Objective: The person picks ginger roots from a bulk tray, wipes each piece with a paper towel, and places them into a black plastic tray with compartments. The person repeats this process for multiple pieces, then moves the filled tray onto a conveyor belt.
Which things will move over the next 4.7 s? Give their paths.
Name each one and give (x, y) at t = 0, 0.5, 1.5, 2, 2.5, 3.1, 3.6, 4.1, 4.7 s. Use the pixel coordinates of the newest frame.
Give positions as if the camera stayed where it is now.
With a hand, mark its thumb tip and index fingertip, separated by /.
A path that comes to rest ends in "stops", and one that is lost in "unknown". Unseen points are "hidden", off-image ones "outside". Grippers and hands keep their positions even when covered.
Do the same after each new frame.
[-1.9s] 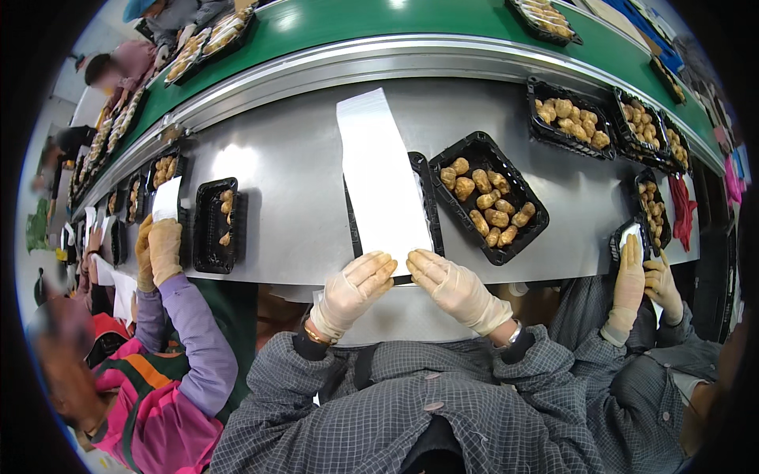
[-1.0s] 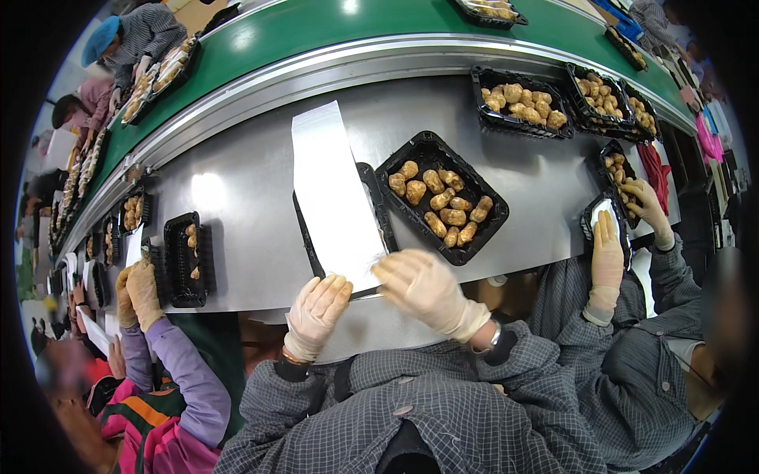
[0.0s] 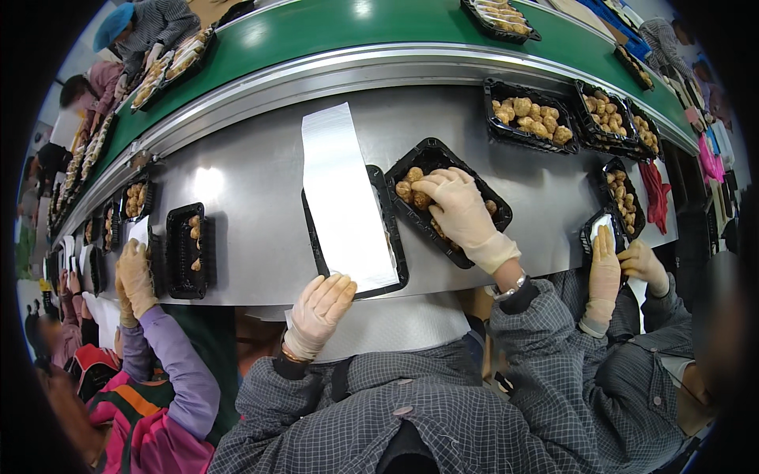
white paper strip: (345, 199) (347, 200) (347, 201) (312, 172) (257, 242) stops
plump ginger root: (422, 198) (439, 193) (437, 208) (436, 225) (418, 240) (381, 258) (377, 263) (363, 269) (361, 275)
small ginger root: hidden hidden hidden (362, 270) (362, 271) (352, 261) (336, 251) stops
left hand: (345, 297)/(353, 288) (345, 296)/(353, 287) (333, 274)/(322, 261) (260, 225)/(254, 206) (365, 282)/(362, 255) (344, 259)/(350, 249) (338, 260)/(330, 239) stops
right hand: (432, 201)/(421, 185) (441, 203)/(434, 176) (445, 201)/(433, 192) (437, 229)/(430, 208) (415, 254)/(417, 224) (391, 268)/(383, 240) (392, 269)/(388, 253) (372, 277)/(365, 261) (365, 279)/(366, 275)

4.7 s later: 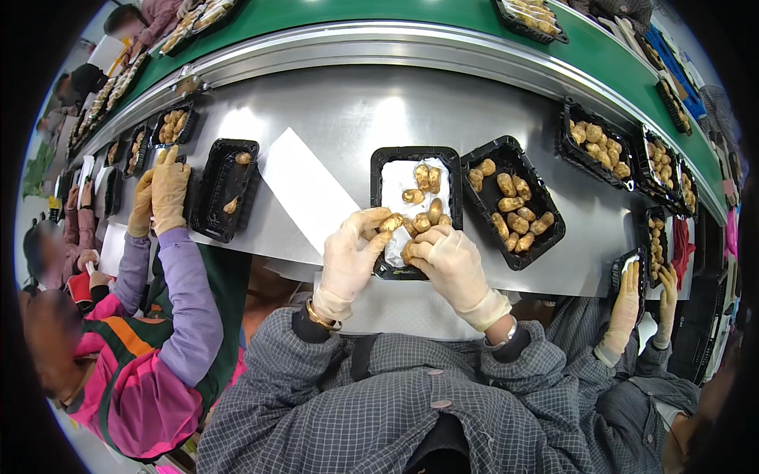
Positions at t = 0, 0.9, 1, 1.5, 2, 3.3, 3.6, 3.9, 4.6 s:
white paper strip: (307, 192) (307, 192) (307, 192) (301, 188) (355, 196) (435, 162) (408, 172) (415, 171) (421, 171)
small ginger root: (391, 223) (408, 224) (408, 224) (408, 224) (408, 224) hidden hidden hidden hidden
left hand: (391, 234)/(385, 213) (404, 286)/(410, 259) (388, 258)/(378, 212) (362, 178)/(375, 132) (353, 187)/(353, 181) (400, 247)/(414, 235) (389, 275)/(406, 265) stops
right hand: (414, 258)/(416, 254) (428, 278)/(431, 249) (479, 243)/(482, 226) (366, 234)/(371, 176) (394, 184)/(390, 167) (455, 259)/(448, 241) (433, 279)/(435, 263) (413, 281)/(418, 250) (423, 270)/(426, 241)

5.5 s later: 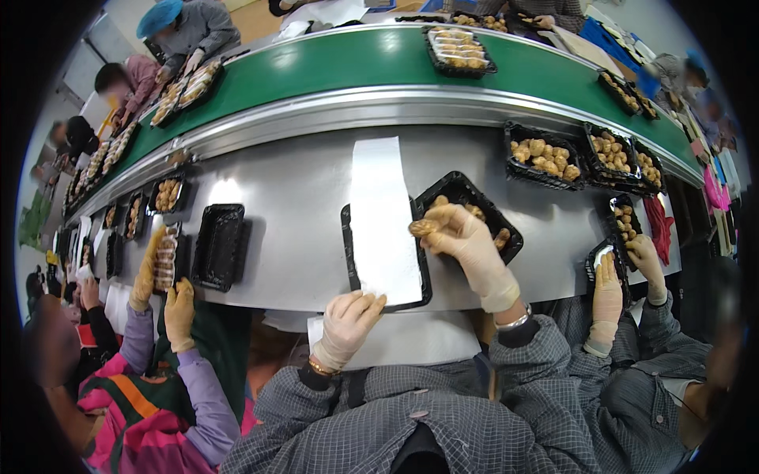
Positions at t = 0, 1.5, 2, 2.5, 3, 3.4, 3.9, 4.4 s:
oval ginger root: (423, 228) (375, 295) (377, 296) stops
knobbly ginger root: (476, 213) (470, 214) (449, 231) (398, 293) (404, 292) stops
left hand: (374, 314)/(384, 300) (381, 304)/(382, 294) (382, 303)/(383, 294) (379, 303)/(380, 292) (395, 303)/(395, 293) (396, 301)/(397, 290) (391, 302)/(385, 288) (390, 303)/(342, 258)
right hand: (427, 235)/(423, 218) (478, 215)/(474, 207) (450, 226)/(442, 219) (406, 297)/(404, 286) (404, 300)/(400, 284) (408, 224)/(421, 209) (401, 264)/(410, 247) (407, 279)/(403, 258)

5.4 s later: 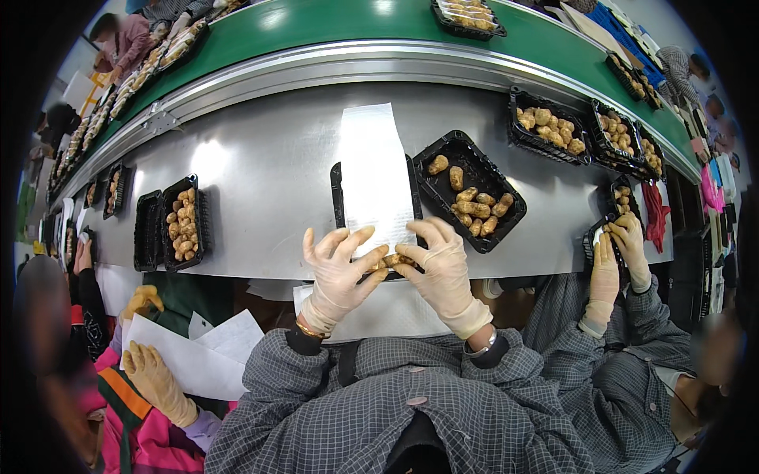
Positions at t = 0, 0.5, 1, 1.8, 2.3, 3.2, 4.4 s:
rounded ginger root: (438, 165) (441, 155) (392, 235) (398, 238) stops
oblong ginger root: (455, 178) (455, 178) (455, 178) (457, 175) (369, 234) (368, 243) (375, 249)
left hand: (380, 272)/(384, 248) (383, 270)/(395, 248) (384, 270)/(389, 248) (384, 271)/(385, 238) (377, 251)/(361, 215) (365, 255)/(368, 237) (363, 249)/(369, 236)
right hand: (403, 268)/(403, 248) (440, 173)/(436, 165) (405, 242)/(402, 225) (453, 182)/(458, 164) (372, 250)/(367, 216) (401, 193)/(407, 180) (405, 227)/(399, 218)

